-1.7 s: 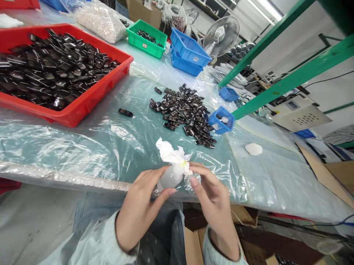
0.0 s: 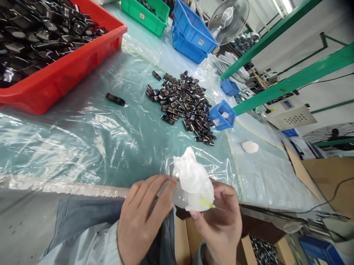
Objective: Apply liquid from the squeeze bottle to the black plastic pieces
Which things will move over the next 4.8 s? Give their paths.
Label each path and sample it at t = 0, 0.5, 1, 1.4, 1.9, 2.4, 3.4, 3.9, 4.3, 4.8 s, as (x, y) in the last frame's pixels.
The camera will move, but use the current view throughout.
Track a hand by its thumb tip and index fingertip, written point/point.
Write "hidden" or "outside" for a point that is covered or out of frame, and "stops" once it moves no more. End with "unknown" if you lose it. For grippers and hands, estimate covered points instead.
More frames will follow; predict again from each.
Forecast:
translucent squeeze bottle with yellow nozzle: (184, 197) (183, 194) (186, 188) (186, 187) (183, 187) (181, 188) hidden hidden hidden (191, 174)
crumpled white tissue: (194, 179) (208, 193) (209, 174) (209, 172) (208, 172) (206, 173) (269, 123) (241, 118) stops
left hand: (167, 192)/(175, 181) (168, 193)/(176, 181) (171, 189)/(180, 177) (173, 187)/(180, 176) (171, 188)/(179, 175) (169, 188)/(178, 177) unknown
right hand: (193, 202)/(209, 192) (203, 204)/(221, 191) (206, 190)/(213, 182) (207, 185)/(213, 174) (202, 189)/(211, 173) (197, 190)/(211, 179) (285, 123)/(283, 126) outside/(300, 135) (308, 179)/(277, 176) (199, 187)/(194, 165)

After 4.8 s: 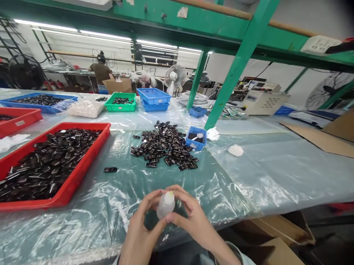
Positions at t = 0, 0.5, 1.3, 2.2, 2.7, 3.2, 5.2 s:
translucent squeeze bottle with yellow nozzle: (165, 205) (202, 169) (201, 167) (202, 168) (200, 173) (186, 195) (191, 191)
glossy black plastic piece: (111, 169) (116, 170) (125, 172) (142, 173) (142, 174) (144, 181) hidden
left hand: (167, 211)/(162, 192) (125, 181)/(124, 169) (127, 171)/(130, 169) (142, 174)/(145, 170) (143, 174)/(148, 169) (146, 181)/(149, 176) unknown
right hand: (163, 213)/(161, 197) (201, 170)/(203, 165) (198, 168)/(203, 164) (198, 172)/(204, 167) (197, 175)/(197, 167) (191, 191)/(184, 188) (218, 208)/(187, 184)

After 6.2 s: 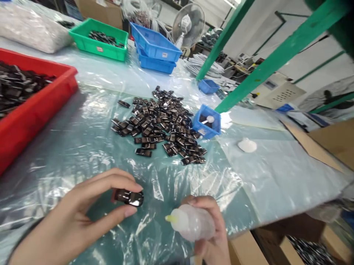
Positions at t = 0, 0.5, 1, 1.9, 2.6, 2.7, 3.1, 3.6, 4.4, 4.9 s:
translucent squeeze bottle with yellow nozzle: (194, 222) (188, 220) (188, 224) (194, 219) (194, 215) (193, 213) (193, 206) (197, 204) (196, 202) (199, 201)
glossy black plastic piece: (129, 197) (127, 206) (132, 215) (133, 222) (133, 220) (134, 216) (137, 205) (138, 211) (139, 211) (136, 205)
left hand: (134, 207)/(138, 191) (136, 214)/(144, 202) (138, 220)/(148, 210) (143, 232)/(147, 217) (143, 229)/(149, 211) (144, 224)/(151, 205) (136, 208)/(151, 197) (139, 215)/(152, 198) (139, 216)/(152, 199) (136, 210)/(149, 192)
right hand: (203, 258)/(194, 206) (190, 238)/(184, 204) (193, 240)/(188, 207) (198, 226)/(191, 204) (197, 220)/(190, 200) (194, 219)/(190, 197) (194, 215)/(185, 190) (201, 200)/(194, 188) (198, 195)/(193, 187) (210, 199)/(196, 187)

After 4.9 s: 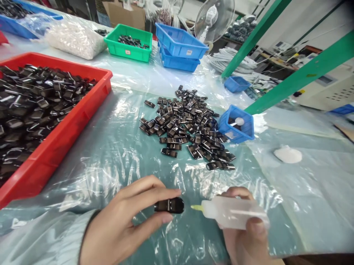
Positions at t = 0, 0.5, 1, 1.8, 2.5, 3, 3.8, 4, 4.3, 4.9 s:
translucent squeeze bottle with yellow nozzle: (234, 213) (207, 165) (194, 160) (194, 160) (194, 160) (194, 160) (194, 160) (194, 160) (198, 162) (232, 198)
glossy black plastic piece: (170, 205) (163, 193) (171, 255) (158, 239) (159, 213) (160, 216) hidden hidden hidden hidden
glossy black plastic piece: hidden hidden hidden hidden hidden hidden hidden hidden (150, 129) (163, 169)
left hand: (170, 210)/(182, 194) (165, 196)/(176, 186) outside/(187, 251) (161, 252)/(179, 231) (162, 219)/(176, 207) (160, 223)/(182, 215) (10, 134)/(20, 97) unknown
right hand: (251, 214)/(228, 197) (202, 172)/(203, 156) (180, 195)/(182, 201) (136, 158)/(133, 160) (192, 214)/(185, 211) (173, 228)/(179, 220) (240, 196)/(246, 183) (212, 178)/(220, 153) (199, 168)/(200, 159) (254, 192)/(225, 185)

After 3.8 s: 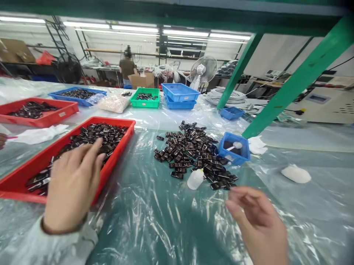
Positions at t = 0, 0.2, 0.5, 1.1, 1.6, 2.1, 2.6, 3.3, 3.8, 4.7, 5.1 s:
translucent squeeze bottle with yellow nozzle: (195, 179) (195, 179) (200, 182) (227, 209) (225, 215) (222, 216) (222, 217) (221, 216) (226, 218) hidden hidden
glossy black plastic piece: hidden hidden (162, 157) (172, 185) (177, 197) (181, 207) (182, 211) (180, 209) (183, 214) stops
right hand: (220, 197)/(227, 191) (208, 191)/(214, 173) (199, 185)/(201, 179) (239, 200)/(224, 201) (224, 209)/(218, 208) (221, 211)/(215, 210) (224, 213)/(216, 211) (221, 215)/(215, 209) (226, 214)/(218, 212) unknown

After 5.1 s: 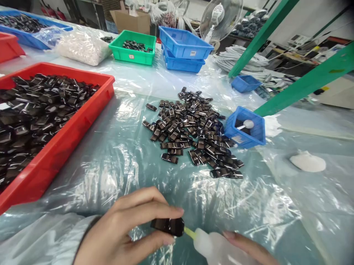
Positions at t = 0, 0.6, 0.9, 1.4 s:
glossy black plastic piece: (168, 225) (169, 234) (170, 240) (169, 233)
left hand: (173, 234)/(185, 217) (174, 245)/(188, 224) (175, 250)/(190, 230) (172, 241)/(188, 225)

